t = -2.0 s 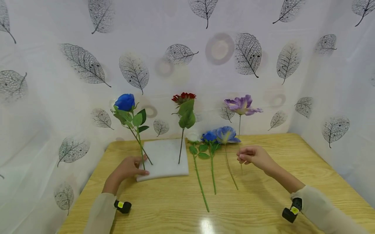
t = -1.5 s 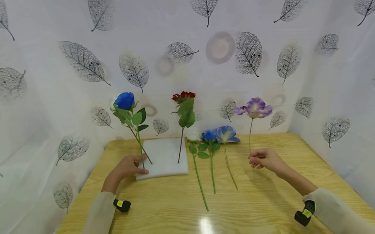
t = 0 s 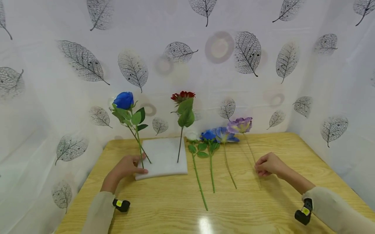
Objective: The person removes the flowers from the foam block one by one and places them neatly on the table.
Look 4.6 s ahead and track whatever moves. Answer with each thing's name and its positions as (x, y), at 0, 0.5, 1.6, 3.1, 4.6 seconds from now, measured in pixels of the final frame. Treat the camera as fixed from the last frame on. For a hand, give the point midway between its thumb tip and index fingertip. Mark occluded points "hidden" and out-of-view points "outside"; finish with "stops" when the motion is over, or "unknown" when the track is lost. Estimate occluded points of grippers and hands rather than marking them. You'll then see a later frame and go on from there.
purple flower with bare stem: (247, 140) (244, 144) (241, 148) stops
right hand: (255, 169) (252, 170) (247, 173) (247, 175) (227, 156)

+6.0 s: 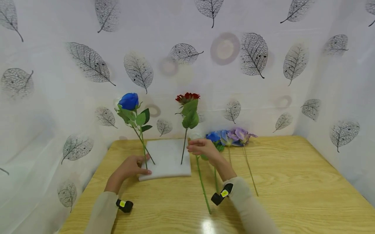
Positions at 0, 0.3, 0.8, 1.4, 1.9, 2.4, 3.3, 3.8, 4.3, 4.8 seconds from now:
red flower with broad leaves: (188, 122) (188, 122) (188, 122) (179, 123) (179, 124) (177, 124) (178, 124) (179, 124) (181, 122) (181, 121)
right hand: (189, 145) (187, 146) (183, 151) (179, 155) (177, 156) (177, 157) (177, 157) (177, 157) stops

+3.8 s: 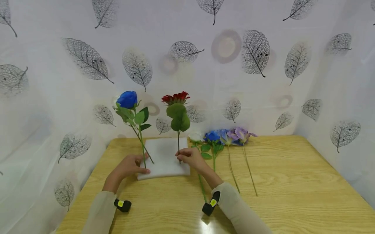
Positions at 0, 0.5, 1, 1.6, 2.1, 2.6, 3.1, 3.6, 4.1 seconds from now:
red flower with broad leaves: (178, 123) (180, 121) (180, 120) (179, 119) (177, 117) (176, 115) (188, 112) (202, 116) (223, 125)
right hand: (176, 156) (177, 155) (177, 153) (176, 154) (179, 153) (180, 154) (189, 153) (206, 155) (229, 162)

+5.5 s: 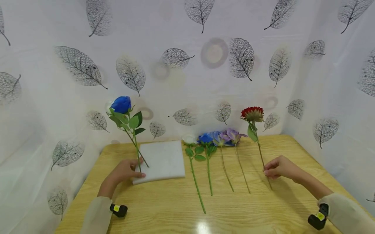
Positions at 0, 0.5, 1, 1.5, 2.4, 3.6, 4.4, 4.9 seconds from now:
red flower with broad leaves: (257, 138) (257, 141) (254, 144) (254, 144) (253, 147) (251, 149) (251, 153) (250, 153)
right hand: (264, 174) (267, 176) (268, 176) (267, 177) (266, 179) (264, 181) stops

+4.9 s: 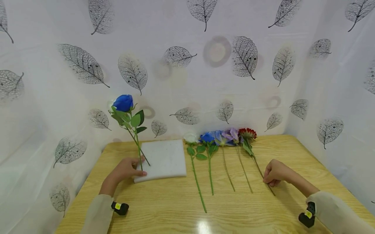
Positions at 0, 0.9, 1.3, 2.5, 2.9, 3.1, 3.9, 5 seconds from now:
right hand: (265, 182) (262, 177) (245, 168) (176, 158) (159, 156) (152, 155) (141, 156) (138, 158)

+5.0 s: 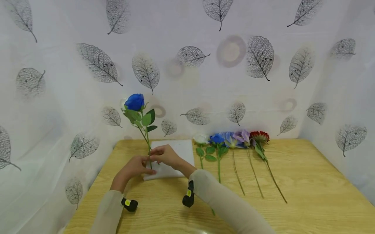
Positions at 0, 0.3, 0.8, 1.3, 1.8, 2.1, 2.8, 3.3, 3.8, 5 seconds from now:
blue rose with leafy stem: (144, 125) (146, 125) (142, 125) (143, 126) (145, 125) (144, 125) (145, 121) (147, 122) (160, 122) (198, 129)
right hand: (148, 157) (148, 158) (147, 158) (148, 157) (148, 157) (148, 157) (148, 153) (153, 153) (164, 154) (205, 157)

